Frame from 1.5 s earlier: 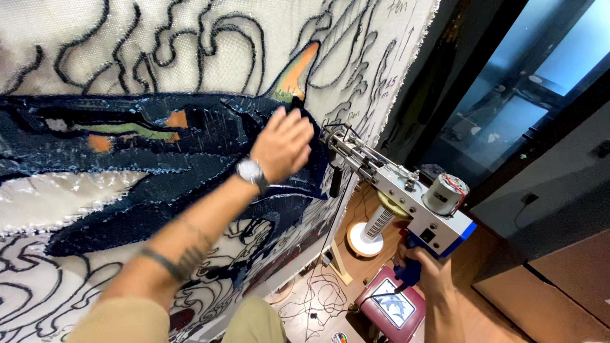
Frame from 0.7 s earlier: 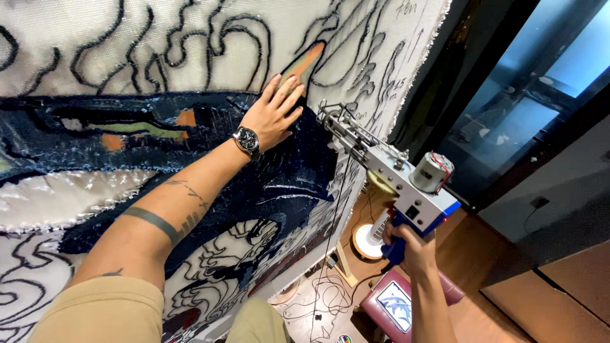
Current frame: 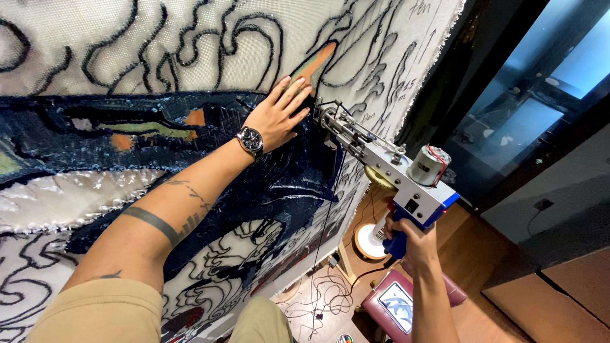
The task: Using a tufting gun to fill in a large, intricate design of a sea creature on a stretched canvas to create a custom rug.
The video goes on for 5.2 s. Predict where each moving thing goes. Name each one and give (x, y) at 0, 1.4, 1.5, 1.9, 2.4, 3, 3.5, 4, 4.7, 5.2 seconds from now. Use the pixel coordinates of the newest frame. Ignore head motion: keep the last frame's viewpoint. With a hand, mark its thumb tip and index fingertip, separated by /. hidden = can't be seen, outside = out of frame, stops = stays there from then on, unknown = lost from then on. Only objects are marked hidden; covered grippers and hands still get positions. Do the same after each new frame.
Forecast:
silver and blue tufting gun: (398, 179) (365, 174) (371, 174) (367, 170) (380, 167) (375, 167) (376, 164) (381, 163) (425, 189) (428, 197)
left hand: (294, 134)/(307, 108) (290, 126)/(303, 95) (290, 125)/(302, 93) (288, 126)/(301, 93) (287, 125)/(300, 92) (287, 124)/(299, 92) (287, 124)/(298, 91) (286, 125)/(297, 91) (296, 132)/(319, 100) (344, 176)/(331, 155)
right hand: (391, 226)/(392, 209) (361, 207)/(372, 202) (358, 209)/(364, 203) (363, 211)/(365, 214) (373, 209)/(368, 203) (363, 207)/(364, 210) (368, 204)/(369, 206) (375, 205)/(374, 205) (417, 240)/(417, 224) (419, 250)/(416, 231)

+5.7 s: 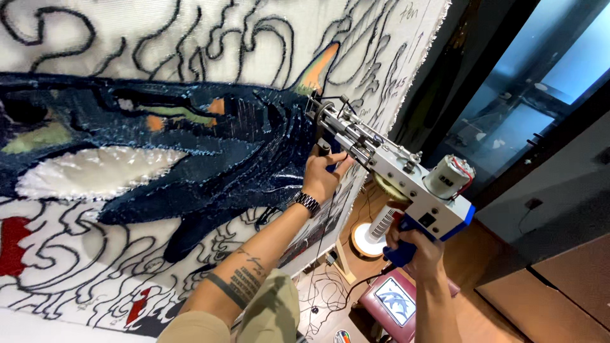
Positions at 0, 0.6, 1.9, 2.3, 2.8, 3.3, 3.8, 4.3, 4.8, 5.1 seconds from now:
silver and blue tufting gun: (407, 181) (399, 176) (389, 161) (386, 157) (372, 146) (356, 152) (357, 150) (358, 147) (365, 142) (368, 138)
left hand: (350, 163)/(345, 160) (335, 172)/(335, 169) (326, 176)/(319, 155) (322, 171)/(317, 151) (314, 161)/(311, 145) (290, 145)/(288, 143) (277, 129)/(260, 144) (279, 123)/(261, 139) (283, 121)/(266, 135) (287, 118)/(271, 132)
right hand: (399, 233)/(388, 206) (399, 236)/(393, 233) (385, 210)/(380, 212) (379, 202)/(375, 202) (360, 193)/(361, 190) (335, 191)/(335, 176) (340, 188)/(332, 178) (342, 184)/(334, 174) (346, 180)/(339, 169) (350, 176)/(343, 166)

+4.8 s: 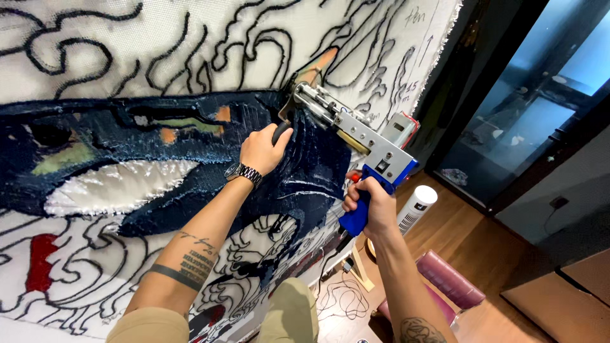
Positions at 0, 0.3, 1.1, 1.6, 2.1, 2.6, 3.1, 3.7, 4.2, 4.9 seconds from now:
silver and blue tufting gun: (372, 147) (375, 143) (381, 137) (393, 161) (417, 176) (400, 173) (391, 169) (383, 157) (357, 154) (365, 153)
left hand: (290, 130)/(275, 146) (293, 127)/(279, 142) (300, 126)/(285, 140) (349, 143)/(333, 134) (350, 152)/(347, 152) (332, 171)/(330, 169) (326, 168)/(325, 168) (320, 161)/(319, 161) (309, 153)/(307, 154) (304, 152)/(300, 155)
right hand: (355, 186)/(347, 175) (359, 181)/(351, 172) (367, 179)/(358, 168) (382, 203)/(372, 186) (403, 218)/(401, 227) (387, 218)/(390, 225) (381, 217)/(367, 198) (372, 200)/(358, 185) (351, 195)/(350, 200) (347, 191)/(340, 181)

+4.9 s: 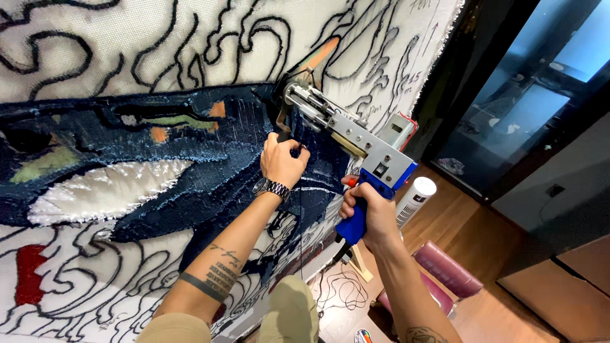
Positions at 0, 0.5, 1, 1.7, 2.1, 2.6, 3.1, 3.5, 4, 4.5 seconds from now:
silver and blue tufting gun: (367, 150) (374, 140) (381, 137) (391, 132) (410, 157) (433, 178) (439, 202) (425, 201) (416, 181) (397, 163)
left hand: (303, 149)/(299, 151) (308, 146)/(305, 149) (314, 141)/(310, 143) (321, 136)/(316, 139) (334, 150)/(330, 151) (346, 171)/(342, 169) (358, 192)/(354, 189) (348, 194)/(346, 191) (334, 183)/(330, 182) (317, 173)/(313, 172)
right hand: (350, 191)/(341, 180) (357, 185)/(350, 173) (362, 180)/(356, 169) (375, 175)/(367, 161) (395, 199)/(393, 203) (422, 221)/(411, 218) (429, 250)/(415, 236) (417, 250)/(406, 228) (408, 224)/(401, 216) (385, 205)/(378, 202)

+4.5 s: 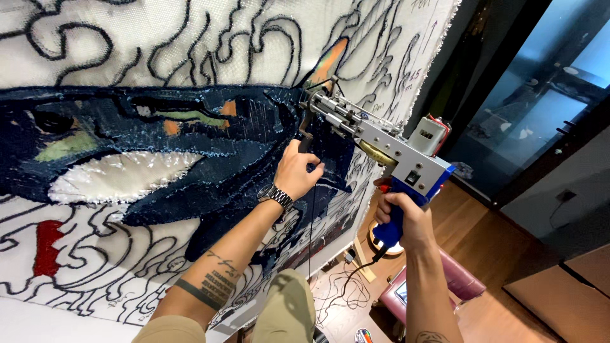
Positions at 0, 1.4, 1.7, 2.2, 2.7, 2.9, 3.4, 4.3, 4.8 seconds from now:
silver and blue tufting gun: (398, 157) (398, 170) (399, 163) (396, 156) (381, 141) (374, 141) (381, 140) (369, 143) (371, 143)
left hand: (321, 166)/(318, 165) (319, 176)/(316, 175) (320, 170)/(317, 170) (317, 167)/(313, 167) (309, 156)/(306, 154) (310, 153)/(306, 152) (311, 154)/(306, 154) (305, 154)/(301, 155) (305, 157)/(301, 156)
right hand: (385, 196)/(378, 193) (386, 210)/(385, 221) (387, 204)/(384, 206) (384, 198)/(373, 185) (370, 182)/(366, 174) (370, 179)/(369, 178) (371, 182)/(364, 179) (359, 184)/(358, 181) (359, 186)/(356, 179)

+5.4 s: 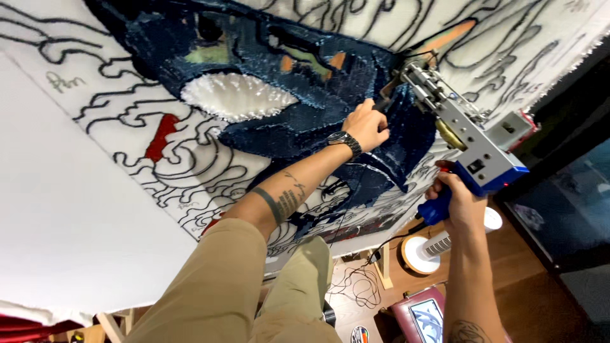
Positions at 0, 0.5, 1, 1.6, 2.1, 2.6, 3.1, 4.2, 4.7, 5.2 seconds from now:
silver and blue tufting gun: (467, 138) (462, 137) (457, 140) (464, 140) (449, 139) (460, 135) (469, 131) (504, 150) (514, 179) (521, 188)
left hand: (387, 132)/(382, 131) (386, 132)/(381, 130) (385, 130)/(381, 129) (386, 129)/(381, 128) (380, 123)/(375, 124) (386, 122)/(382, 122) (393, 121)/(389, 116) (406, 97)/(392, 101) (417, 69)/(422, 54) (411, 47)/(405, 49)
right hand: (438, 174)/(435, 168) (436, 176)/(435, 168) (436, 175)/(434, 168) (436, 177)/(431, 165) (424, 173)/(426, 165) (430, 171)/(425, 162) (439, 167)/(438, 160) (475, 186)/(470, 200) (489, 219)/(486, 232) (494, 225)/(490, 210)

